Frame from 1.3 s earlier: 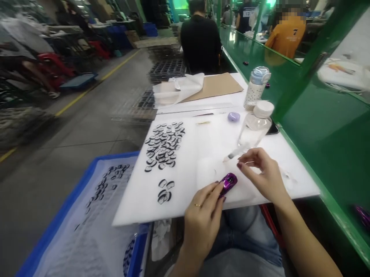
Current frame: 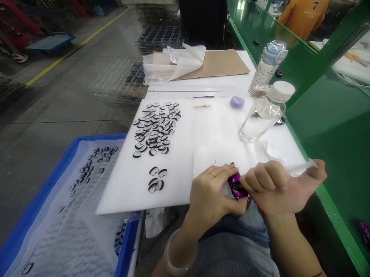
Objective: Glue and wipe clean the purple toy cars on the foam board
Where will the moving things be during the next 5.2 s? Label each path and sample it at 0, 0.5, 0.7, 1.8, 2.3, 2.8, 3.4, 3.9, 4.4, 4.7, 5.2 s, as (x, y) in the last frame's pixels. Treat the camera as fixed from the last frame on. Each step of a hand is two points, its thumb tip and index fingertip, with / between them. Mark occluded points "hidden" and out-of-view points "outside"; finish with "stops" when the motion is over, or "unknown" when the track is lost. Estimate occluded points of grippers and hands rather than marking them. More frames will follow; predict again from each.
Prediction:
purple toy car: (237, 185) (237, 185) (238, 185) (237, 180) (232, 173) stops
glue syringe: (287, 173) (291, 193) (293, 202) (244, 146) stops
white wiping cloth: (276, 155) (276, 155) (276, 155) (276, 155) (293, 198) outside (279, 269) (254, 248) (334, 149) (285, 94) (304, 128)
clear bottle with white cap: (265, 113) (265, 113) (265, 113) (265, 113) (265, 113) (265, 113) (265, 113) (265, 113) (265, 113) (262, 118) (287, 107)
small black-edged toy car window: hidden hidden hidden hidden hidden hidden hidden hidden hidden (155, 183) (209, 179)
left hand: (241, 192)/(240, 171) (240, 193)/(239, 170) (241, 193)/(239, 171) (236, 189)/(241, 169) (254, 211)/(267, 196) (311, 265)/(296, 260) (285, 244)/(272, 218) (258, 251)/(251, 222) (161, 170)/(165, 167) (161, 172)/(163, 171) (208, 183)/(212, 180)
right hand: (326, 154)/(286, 186) (352, 198)/(288, 203) (368, 225)/(291, 212) (296, 138)/(286, 139) (326, 172)/(313, 186) outside/(361, 243) (327, 222)/(278, 231) (281, 218)/(279, 240) outside/(361, 113) (280, 96)/(284, 85) (319, 107)/(320, 100)

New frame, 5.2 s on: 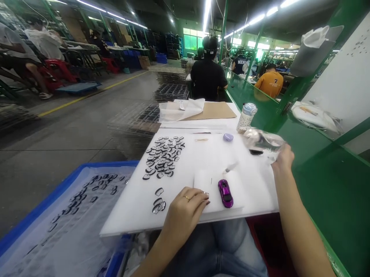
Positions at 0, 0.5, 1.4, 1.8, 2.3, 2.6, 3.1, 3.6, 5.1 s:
white wiping cloth: (275, 156) (265, 159) (271, 181) (224, 202) (242, 211) (239, 237) (248, 207) (244, 205) (259, 184)
clear bottle with white cap: (261, 142) (265, 142) (242, 144) stops
small black-edged toy car window: (206, 195) (207, 196) (212, 193) (215, 193) (220, 195) (222, 205) (227, 197) (226, 196) (226, 189)
left hand: (205, 199)/(209, 197) (203, 196)/(207, 195) (211, 189)/(218, 189) (214, 191)/(217, 189) (219, 196)/(222, 191) (230, 211)/(231, 199) (225, 201)/(226, 192) (223, 196)/(225, 188) (236, 211)/(221, 184)
right hand: (279, 142)/(279, 138) (270, 146)/(268, 143) (282, 164)/(278, 164) (226, 199)/(218, 194) (231, 196)/(227, 198) (226, 201)/(230, 210) (238, 194)/(238, 193) (233, 195)/(232, 194) (226, 194)/(229, 178)

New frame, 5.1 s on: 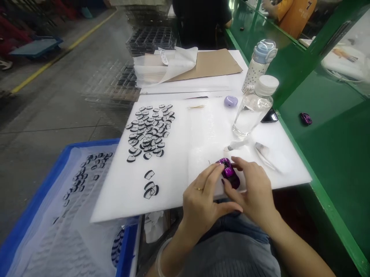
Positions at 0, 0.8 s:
purple toy car: (229, 172) (318, 160)
left hand: (243, 202)/(222, 167) (227, 182)/(229, 175)
right hand: (230, 177)/(234, 158) (280, 129)/(281, 118)

